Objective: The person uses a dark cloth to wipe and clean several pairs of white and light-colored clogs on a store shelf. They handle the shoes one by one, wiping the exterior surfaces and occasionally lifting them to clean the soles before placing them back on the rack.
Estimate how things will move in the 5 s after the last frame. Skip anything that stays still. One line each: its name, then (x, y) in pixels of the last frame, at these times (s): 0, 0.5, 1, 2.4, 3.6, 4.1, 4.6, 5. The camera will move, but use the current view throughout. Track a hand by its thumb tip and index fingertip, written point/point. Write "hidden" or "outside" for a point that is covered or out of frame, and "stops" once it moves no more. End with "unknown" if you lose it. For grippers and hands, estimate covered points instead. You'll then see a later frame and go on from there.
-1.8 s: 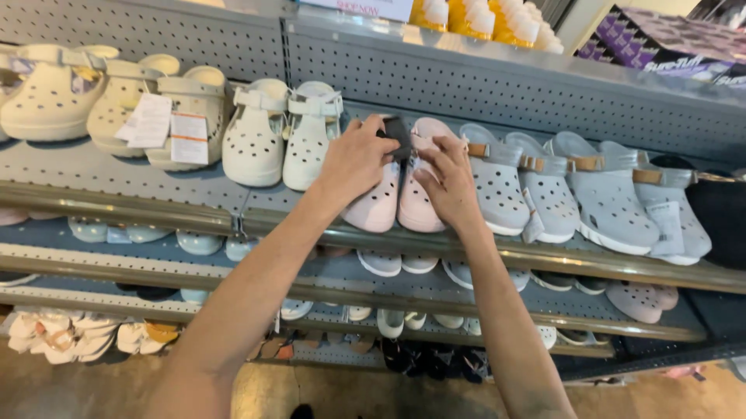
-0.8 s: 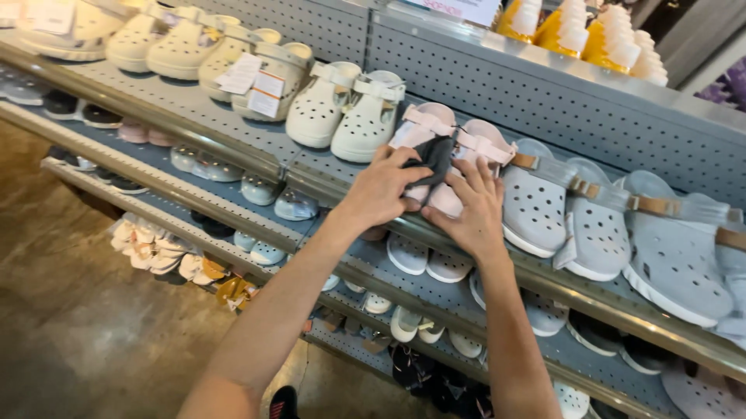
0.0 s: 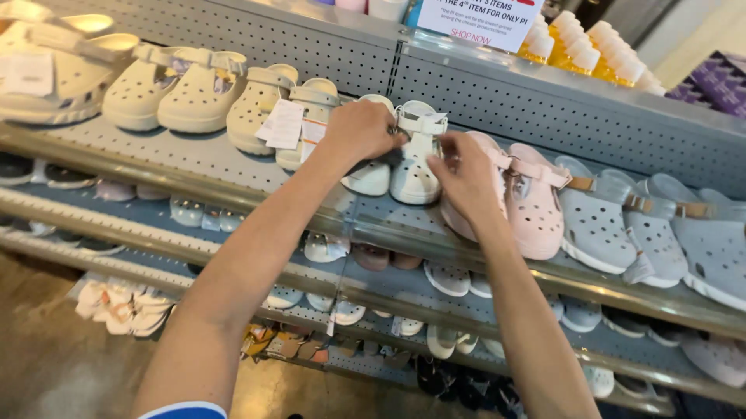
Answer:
dark gray cloth: (390, 151) (386, 168) (365, 166) (403, 173) (425, 140) (408, 165) (358, 176) (350, 187)
white clog: (368, 151) (367, 143) (345, 169) (344, 163) (344, 163) (344, 163) (344, 163) (336, 157)
white clog: (417, 154) (418, 149) (413, 173) (408, 171) (408, 177) (412, 172) (411, 167) (408, 165)
left hand: (403, 140)/(388, 127) (385, 148)/(385, 138) (377, 166)/(373, 143) (373, 186)/(392, 190) (410, 149)/(414, 148) (388, 171)/(398, 158) (334, 185)/(350, 181) (329, 204)/(349, 192)
right hand: (431, 159)/(442, 141) (401, 154)/(431, 124) (403, 150)/(429, 124) (390, 222)/(449, 160) (392, 229)/(454, 159) (389, 229)/(426, 171) (337, 216)/(398, 137) (337, 221)/(373, 142)

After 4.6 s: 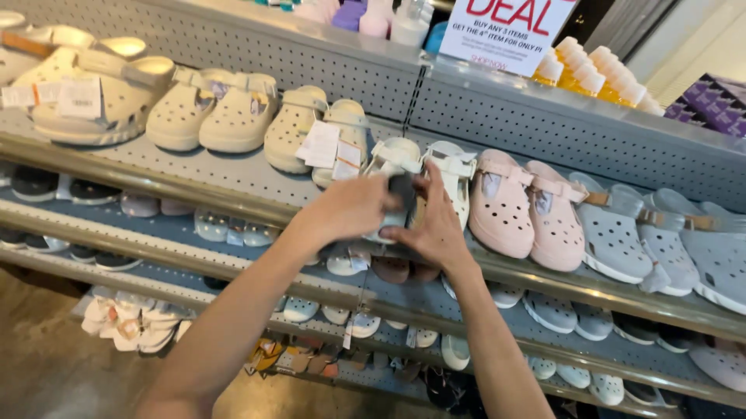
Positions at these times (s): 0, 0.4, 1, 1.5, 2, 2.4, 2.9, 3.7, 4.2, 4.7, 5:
dark gray cloth: (401, 196) (396, 206) (357, 173) (411, 174) (396, 182) (429, 215) (472, 241) (470, 248) (475, 255) stops
white clog: (387, 186) (382, 179) (388, 191) (392, 193) (392, 195) (387, 173) (397, 195) (396, 173) (383, 172) (388, 180) (389, 179)
left hand: (380, 204)/(393, 200) (376, 222)/(395, 211) (363, 198)/(367, 177) (390, 204)/(406, 186) (375, 205)/(395, 190) (410, 229)/(415, 210) (422, 159)/(435, 142) (466, 197)/(455, 175) (448, 181)/(427, 167) (448, 154)/(439, 146) (458, 165)/(432, 146)
right hand: (382, 234)/(437, 158) (382, 238)/(415, 164) (402, 246)/(403, 195) (401, 245)/(410, 194) (402, 243)/(420, 185) (428, 245)/(435, 218) (496, 230)/(507, 210) (483, 238)/(488, 222) (488, 245)/(491, 231) (487, 246)/(490, 227) (495, 250)/(500, 231)

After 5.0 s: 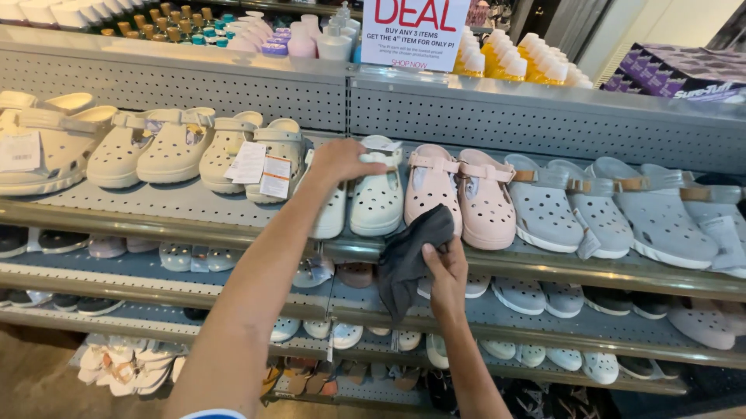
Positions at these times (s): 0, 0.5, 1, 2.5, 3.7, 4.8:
dark gray cloth: (411, 256) (457, 171) (465, 196) (393, 149) (315, 171) (350, 137)
white clog: (324, 196) (329, 222) (335, 220) (337, 215) (337, 215) (349, 215)
white clog: (377, 187) (394, 220) (401, 230) (398, 214) (396, 215) (401, 208)
left hand: (384, 173)/(362, 158) (395, 214)/(372, 201) (405, 229)/(374, 216) (391, 162)/(390, 155) (319, 186)/(313, 173) (344, 143)/(347, 135)
right hand: (424, 249)/(429, 230) (449, 173)/(458, 161) (456, 202)/(465, 190) (416, 195)/(425, 161) (377, 197)/(380, 171) (350, 216)/(370, 174)

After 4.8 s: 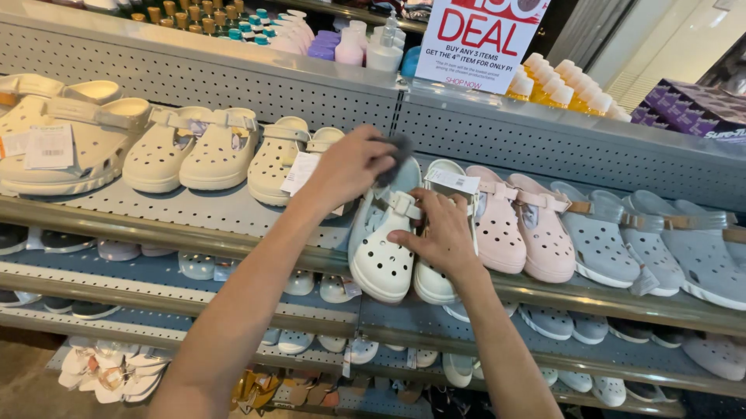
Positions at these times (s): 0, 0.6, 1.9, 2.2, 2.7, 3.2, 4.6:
dark gray cloth: (395, 156) (401, 178) hidden (401, 184) (405, 165) (390, 219) (373, 234)
white clog: (385, 235) (383, 237) (385, 239) (383, 242) (388, 229) (393, 210) (395, 212)
white clog: (443, 233) (444, 230) (451, 237) (448, 232) (442, 226) (440, 212) (449, 219)
left hand: (389, 161)/(392, 153) (406, 158)/(406, 154) (439, 189)/(452, 189) (402, 168)/(409, 165) (406, 191)/(405, 174) (379, 260)/(398, 226) (382, 258)/(376, 224)
right hand: (390, 238)/(413, 195) (389, 239)/(415, 197) (394, 240)/(418, 194) (389, 241)/(415, 198) (415, 210)/(417, 187) (437, 263)/(432, 242) (434, 271)/(435, 240)

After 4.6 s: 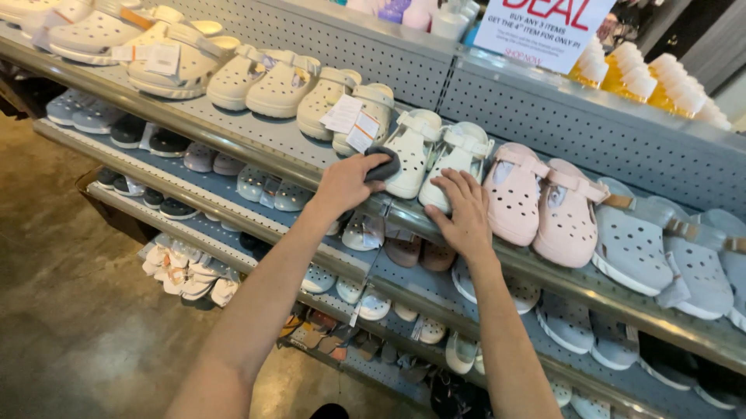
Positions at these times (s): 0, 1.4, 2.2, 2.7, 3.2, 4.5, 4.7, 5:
dark gray cloth: (382, 164) (343, 117) (349, 77) (299, 101) (278, 96) (255, 81) (281, 135) (281, 130)
cream clog: (326, 104) (326, 104) (327, 118) (293, 136) (282, 120) (284, 115) stops
cream clog with paper tags: (364, 120) (364, 120) (366, 128) (337, 152) (341, 149) (347, 155) stops
left hand: (384, 188)/(387, 156) (338, 141)/(343, 116) (346, 94)/(354, 74) (313, 104)/(322, 84) (276, 113)/(288, 105) (252, 107)/(261, 94) (262, 142)/(277, 134) (260, 134)/(277, 131)
right hand: (427, 210)/(436, 182) (374, 154)/(380, 139) (350, 93)/(357, 85) (322, 97)/(331, 85) (322, 99)/(322, 94) (325, 109)/(322, 95) (324, 112)/(321, 97) (328, 112)/(327, 98)

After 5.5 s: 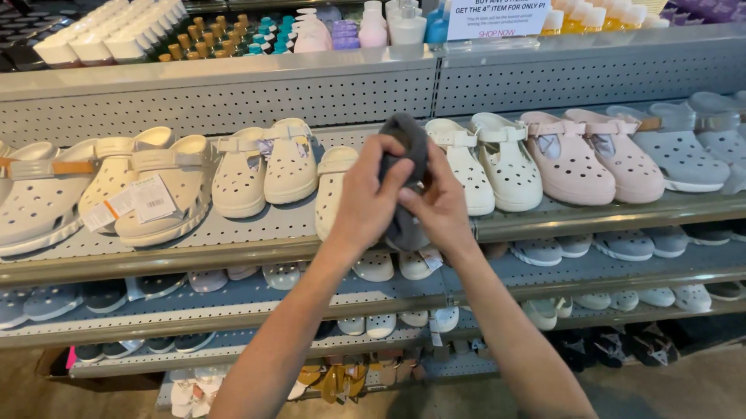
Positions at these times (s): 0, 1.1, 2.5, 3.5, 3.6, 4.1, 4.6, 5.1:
dark gray cloth: (403, 175) (456, 188) (401, 221) (435, 241) (445, 215) (403, 166) (334, 190) (307, 173)
cream clog: (335, 190) (354, 190) (341, 193) (335, 195) (335, 195) (333, 194) (329, 212) (319, 206)
cream clog with paper tags: hidden (420, 196) (410, 187) (400, 190) (404, 191) (398, 196) (393, 194) (374, 194)
left hand: (405, 166)/(393, 151) (440, 232)/(435, 185) (382, 195)/(392, 174) (401, 177)/(406, 152) (412, 164)/(415, 144) (399, 186)/(409, 152) (342, 179)/(339, 156) (306, 160)/(297, 136)
right hand: (400, 193)/(419, 139) (468, 175)/(479, 154) (408, 252)/(391, 238) (435, 214)/(434, 195) (447, 190)/(447, 173) (417, 181)/(411, 150) (355, 157)/(349, 148) (327, 179)/(355, 171)

